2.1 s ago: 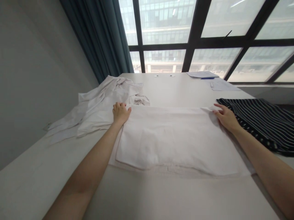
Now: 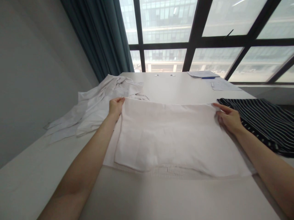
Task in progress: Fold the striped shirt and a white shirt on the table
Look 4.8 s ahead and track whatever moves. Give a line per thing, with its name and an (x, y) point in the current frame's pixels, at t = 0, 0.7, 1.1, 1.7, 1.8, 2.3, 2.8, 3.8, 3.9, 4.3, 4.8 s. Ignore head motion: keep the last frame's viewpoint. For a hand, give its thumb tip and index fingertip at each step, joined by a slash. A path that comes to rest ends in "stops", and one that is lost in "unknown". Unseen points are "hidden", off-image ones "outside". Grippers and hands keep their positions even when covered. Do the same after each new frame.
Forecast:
left hand: (126, 98)/(126, 99) (126, 102)/(124, 100) (125, 100)/(129, 95) (146, 114)/(146, 106) (145, 114)/(144, 106) (144, 112)/(141, 105) (154, 118)/(153, 110) (167, 153)/(166, 134) (164, 162)/(167, 143) (157, 176)/(167, 150) (158, 169)/(170, 153)

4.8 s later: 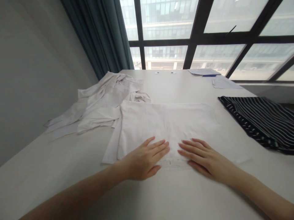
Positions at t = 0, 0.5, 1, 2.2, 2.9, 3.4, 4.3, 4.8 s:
folded white shirt: (174, 132) (174, 133) (174, 132) (174, 133) (174, 132) (192, 133) (177, 141) (168, 138)
left hand: (159, 166)/(171, 150) (157, 168)/(172, 159) (157, 167)/(171, 163) (155, 153)/(163, 140) unknown
right hand: (191, 162)/(178, 152) (194, 163)/(179, 161) (194, 159)/(182, 152) (218, 131)/(221, 123) (219, 130)/(219, 121) (240, 125)/(238, 117) (177, 121)/(169, 110) (159, 152)/(146, 135)

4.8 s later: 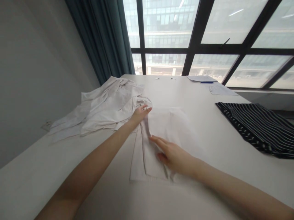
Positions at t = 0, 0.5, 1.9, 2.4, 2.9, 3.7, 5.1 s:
folded white shirt: (169, 141) (176, 139) (175, 144) (177, 144) (175, 146) (178, 147) (178, 132)
left hand: (153, 108)/(150, 106) (148, 123)/(145, 112) (143, 120)/(145, 119) (143, 120)/(144, 117) (138, 133)/(137, 131) (132, 143)/(135, 144) (149, 132)/(150, 127)
right hand: (161, 154)/(148, 137) (187, 151)/(170, 139) (204, 149)/(192, 138) (208, 134)/(205, 124) (209, 135)/(202, 128) (207, 152)/(195, 144) (201, 144)/(193, 141)

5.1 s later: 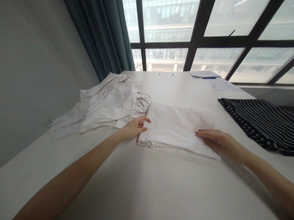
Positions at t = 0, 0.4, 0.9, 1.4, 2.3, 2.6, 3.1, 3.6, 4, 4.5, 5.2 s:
folded white shirt: (178, 130) (178, 130) (179, 130) (180, 132) (180, 132) (179, 133) (179, 134) (178, 134) (174, 138) (175, 140) (174, 142)
left hand: (149, 129)/(150, 124) (149, 130)/(152, 125) (146, 134)/(153, 129) (157, 141)/(155, 135) (157, 146)/(152, 147) (156, 146)/(152, 147) (149, 109)/(155, 106) (155, 103)/(160, 104) (148, 109)/(152, 107) (159, 108)/(147, 114) (158, 118)/(148, 116)
right hand: (202, 141)/(194, 138) (193, 153)/(185, 143) (199, 152)/(189, 150) (195, 163)/(190, 158) (196, 156)/(192, 157) (198, 148)/(192, 147) (201, 111)/(198, 112) (181, 105)/(183, 114) (172, 109)/(176, 114) (171, 111)/(177, 114) (180, 111)/(186, 114)

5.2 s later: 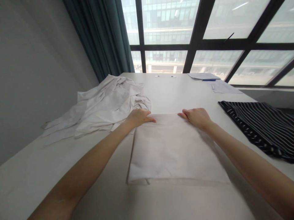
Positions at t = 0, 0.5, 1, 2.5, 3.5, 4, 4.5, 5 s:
left hand: (157, 121)/(146, 119) (159, 133)/(160, 122) (160, 136)/(161, 123) (175, 172)/(180, 151) (167, 164)/(173, 154) (168, 170)/(165, 171) (139, 120)/(149, 114) (139, 120)/(144, 118)
right hand: (179, 114)/(186, 118) (174, 129)/(170, 122) (182, 176)/(169, 155) (202, 138)/(196, 134) (197, 163)/(195, 167) (192, 167)/(189, 159) (188, 169)/(179, 164) (188, 177)/(177, 174)

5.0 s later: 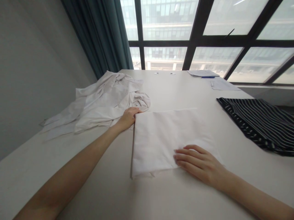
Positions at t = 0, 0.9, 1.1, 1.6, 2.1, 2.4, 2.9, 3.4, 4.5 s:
folded white shirt: (172, 141) (172, 142) (173, 142) (173, 142) (173, 142) (173, 143) (174, 144) (173, 143) (173, 148)
left hand: (138, 116)/(143, 115) (153, 128)/(160, 123) (169, 147)/(168, 130) (171, 167)/(171, 136) (171, 173)/(174, 140) (171, 174)/(175, 140) (168, 149)/(173, 134) (135, 118)/(144, 114) (136, 114)/(144, 113)
right hand: (185, 168)/(175, 165) (180, 164)/(173, 155) (180, 165)/(173, 142) (185, 152)/(182, 131) (189, 159)/(182, 133) (184, 130)/(178, 125) (176, 127)/(173, 116) (195, 111)/(194, 108) (197, 114)/(196, 112)

